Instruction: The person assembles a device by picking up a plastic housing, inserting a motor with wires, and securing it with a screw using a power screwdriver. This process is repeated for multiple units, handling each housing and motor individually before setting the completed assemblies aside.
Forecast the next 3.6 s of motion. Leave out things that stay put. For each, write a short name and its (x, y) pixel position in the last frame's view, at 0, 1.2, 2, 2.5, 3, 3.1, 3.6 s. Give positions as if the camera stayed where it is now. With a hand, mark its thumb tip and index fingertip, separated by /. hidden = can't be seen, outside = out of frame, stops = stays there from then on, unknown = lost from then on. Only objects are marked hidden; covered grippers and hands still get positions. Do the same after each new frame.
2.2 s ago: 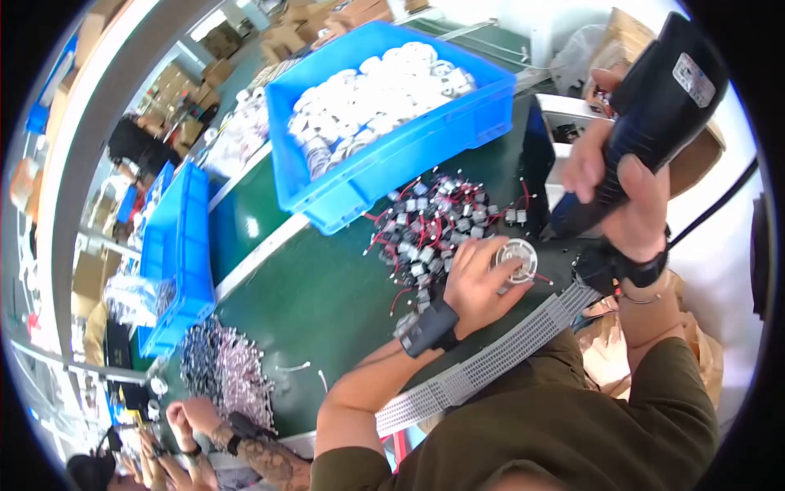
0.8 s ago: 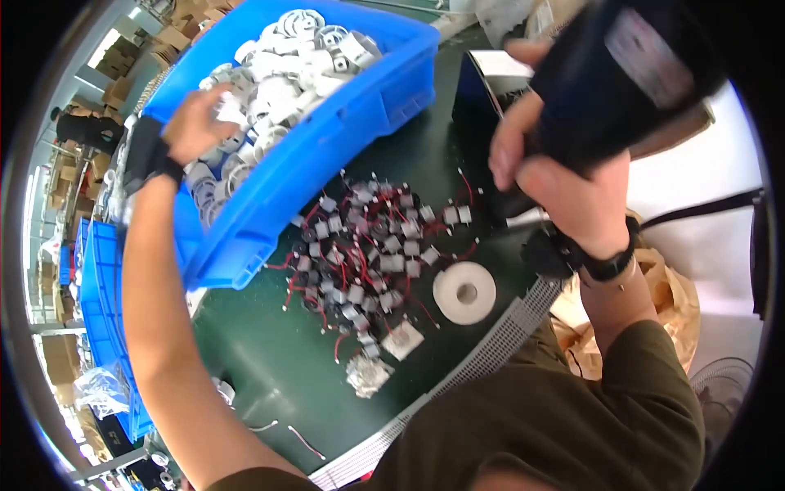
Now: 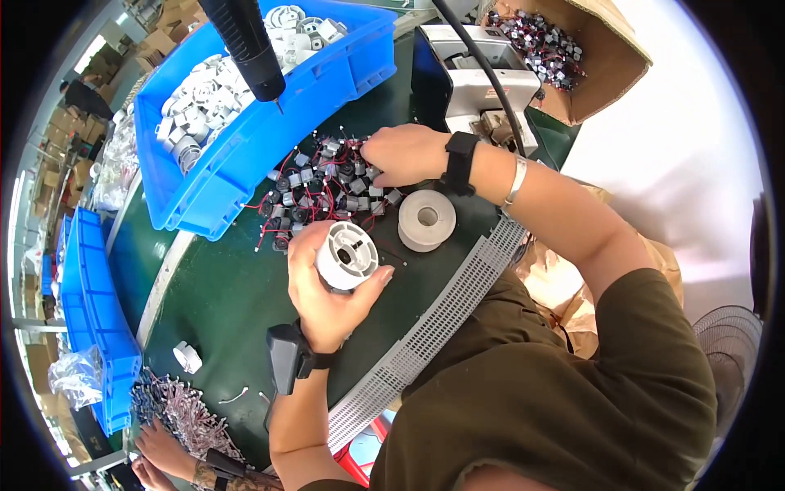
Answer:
black power screwdriver: (245, 43) (245, 43) (245, 43) (245, 43) (245, 43) (261, 57) (503, 52)
white round plastic housing: (347, 255) (425, 209) (449, 202) (446, 204) (472, 199) (439, 209) (420, 218)
small motor with red wires: (369, 160) (437, 197) hidden hidden hidden hidden (418, 218)
left hand: (382, 268)/(329, 231) (437, 229)/(415, 178) (464, 227)/(437, 175) (468, 236)/(438, 188) (457, 236)/(445, 217) (444, 238)/(436, 217) (420, 242)/(417, 217)
right hand: (381, 180)/(385, 167) (456, 199)/(444, 187) (469, 200)/(456, 200) (488, 157)/(465, 147) outside (224, 12)/(222, 12) outside

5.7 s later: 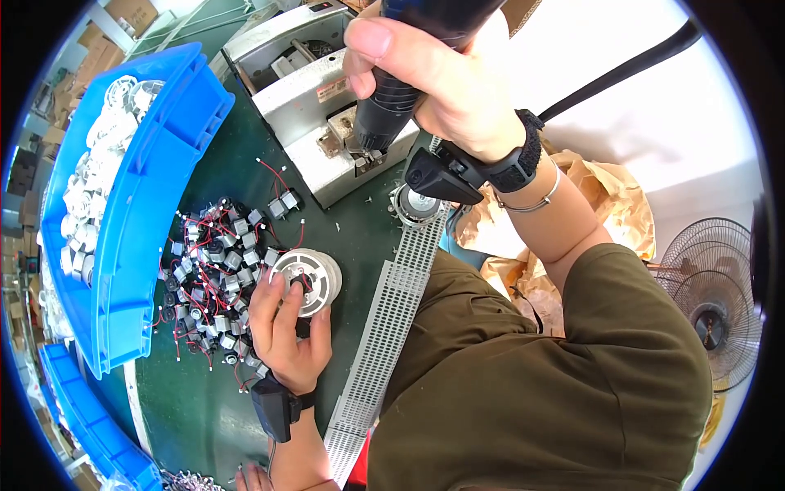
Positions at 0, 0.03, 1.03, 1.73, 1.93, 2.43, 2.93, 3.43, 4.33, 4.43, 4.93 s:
black power screwdriver: (411, 55) (411, 55) (417, 75) (255, 239) (242, 249) (229, 241) (223, 115) (159, 141) (128, 110) stops
white round plastic housing: (304, 281) (304, 281) (304, 280) (313, 276) (313, 276) (317, 279) (318, 278) (209, 321) (183, 450) stops
right hand: (347, 31)/outside (346, 32)/(359, 2) (341, 43)/outside (132, 278)/(117, 166) (117, 275)/(119, 193) (144, 293)/(141, 232) (181, 257)/(156, 178) (51, 196)/(73, 84) (178, 160)/(165, 55) (198, 248)/(152, 184) (261, 297)/(232, 280)

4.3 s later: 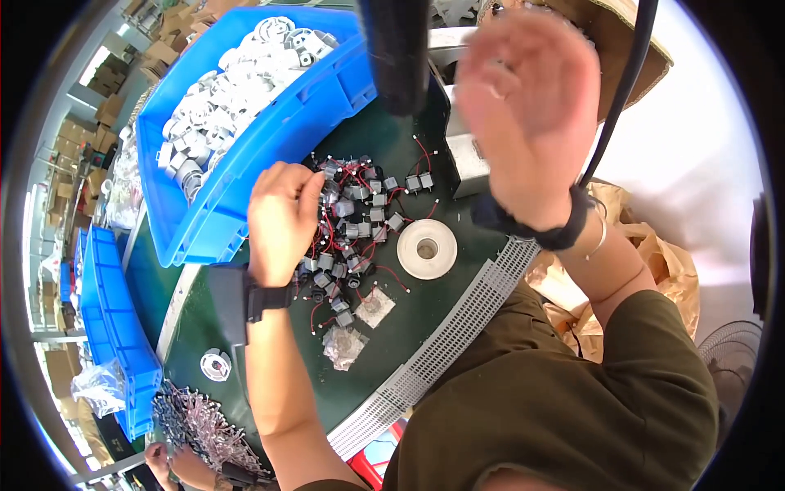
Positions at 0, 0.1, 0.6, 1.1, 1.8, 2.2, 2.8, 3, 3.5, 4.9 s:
black power screwdriver: (395, 49) (395, 49) (395, 49) (395, 49) (395, 49) (395, 49) (395, 49) (395, 49) hidden (545, 119)
white round plastic housing: hidden hidden hidden hidden (427, 237) (425, 248) (425, 247) (423, 252) (413, 252) (418, 248)
small motor with red wires: hidden hidden (397, 216) (417, 194) (454, 196) (440, 226) (432, 243) hidden hidden (412, 251)
left hand: (319, 179)/(309, 186) (307, 172)/(297, 182) (168, 158)/(171, 151) (246, 88)/(244, 77) (435, 276)/(397, 211) (435, 272)/(405, 239) (435, 270)/(410, 207) (431, 269)/(411, 214) (435, 266)/(410, 213) (410, 272)/(409, 248)
right hand: (422, 106)/(442, 33) (382, 178)/(375, 111) (402, 241)/(385, 217) (425, 231)/(412, 212) (470, 220)/(461, 179) (455, 239)/(441, 208) (447, 244)/(430, 236) (448, 252)/(437, 250) (453, 245)/(434, 243) (530, 79)/(530, 48)

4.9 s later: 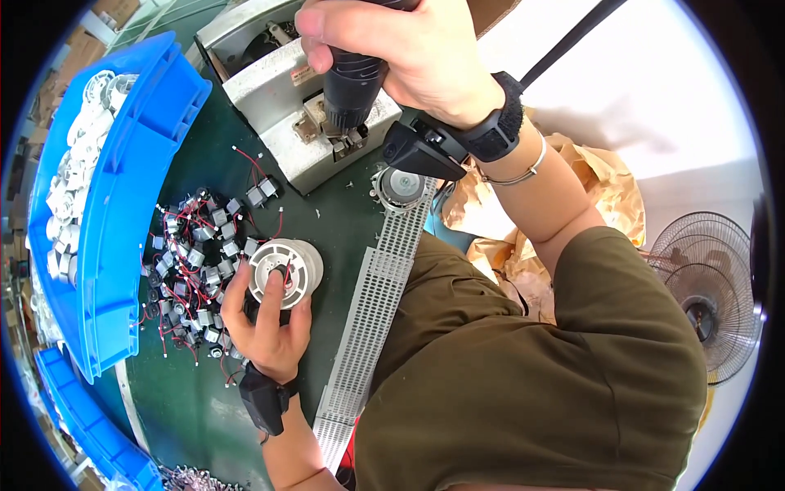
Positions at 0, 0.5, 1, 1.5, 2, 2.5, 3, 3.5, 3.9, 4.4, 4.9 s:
black power screwdriver: (362, 61) (378, 71) (274, 171) (243, 164) (201, 152) hidden hidden hidden hidden hidden hidden
white round plastic housing: (281, 273) (285, 266) (289, 264) (291, 261) (291, 270) (142, 407) (153, 427) stops
white round plastic housing: hidden hidden hidden hidden hidden hidden hidden hidden (55, 235) (161, 307) (281, 264)
small motor with red wires: (281, 273) (285, 266) (291, 261) (293, 258) (294, 261) hidden hidden hidden hidden hidden hidden
small motor with red wires: hidden hidden hidden hidden hidden hidden hidden (209, 275) (232, 246) (268, 168) (291, 202)
left hand: (290, 294)/(273, 273) (303, 286)/(281, 269) (312, 283)/(286, 267) (315, 282)/(287, 263) (316, 280)/(287, 269) (147, 399)/(134, 408) (84, 367)/(78, 370) (67, 252)/(62, 235) (65, 242)/(55, 238) (155, 320)/(131, 265) (281, 283)/(242, 245)
right hand: (302, 19)/outside (216, 21)/outside (124, 284)/(61, 214) (129, 309)/(76, 252) (130, 353)/(60, 248) (200, 259)/(180, 258) (193, 234)/(174, 230) (239, 283)/(213, 281) (252, 264)/(233, 247) (261, 206)/(248, 170) (293, 232)/(274, 207)

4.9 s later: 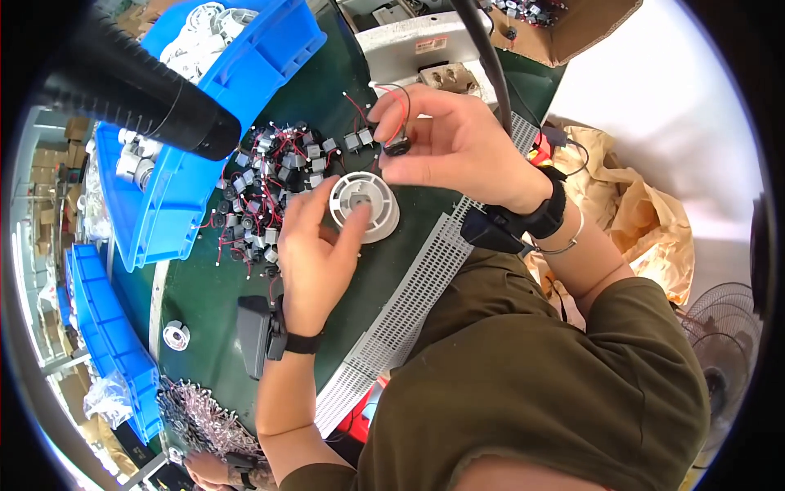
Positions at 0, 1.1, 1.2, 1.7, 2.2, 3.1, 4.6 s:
black power screwdriver: (141, 98) (141, 98) (141, 98) (141, 98) (319, 74) (473, 51) (383, 101)
white round plastic housing: (361, 204) (347, 237) (345, 232) (351, 212) stops
small motor with red wires: (395, 144) (357, 207) (359, 203) (369, 201) (357, 203) (356, 210) (368, 201)
left hand: (356, 220)/(330, 178) (386, 225)/(349, 205) (384, 225)/(351, 202) (385, 228)/(369, 203) (372, 228)/(359, 202) (366, 238)/(355, 210) (384, 227)/(368, 203)
right hand: (390, 169)/(379, 144) (365, 212)/(362, 199) (369, 213)/(364, 199) (272, 146)/(264, 78) (208, 72)/(199, 2) outside (262, 167)/(255, 85)

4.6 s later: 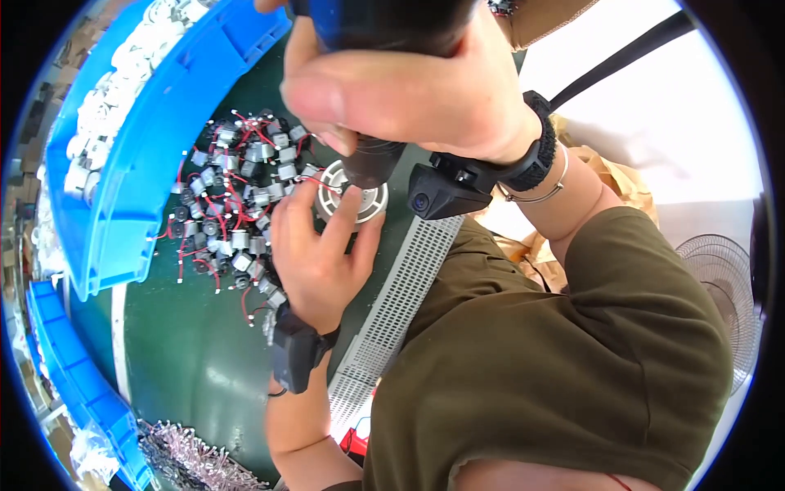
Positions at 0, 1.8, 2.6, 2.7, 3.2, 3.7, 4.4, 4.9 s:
black power screwdriver: (380, 74) (114, 43) stops
white round plastic housing: (352, 193) (146, 369) stops
white round plastic housing: hidden hidden hidden hidden (116, 108) (98, 173) (349, 200) (345, 202)
white round plastic housing: hidden hidden hidden hidden hidden (110, 133) (303, 170) (303, 170)
small motor with red wires: hidden hidden hidden (271, 191) (323, 159) (357, 150) (352, 161) (347, 192)
left hand: (370, 219)/(354, 192) (278, 168)/(262, 159) (244, 167)/(246, 163) (251, 179)/(254, 172) (119, 114)/(115, 103) (93, 167)/(88, 129) (376, 206)/(329, 160) (375, 207)/(318, 164)
right hand: (297, 95)/(285, 8) (302, 143)/(290, 132) (303, 157)/(285, 130) (293, 199)/(273, 169) (333, 184)/(311, 159) (367, 168)/(345, 140) (369, 176)/(346, 146) (357, 201)/(343, 183)

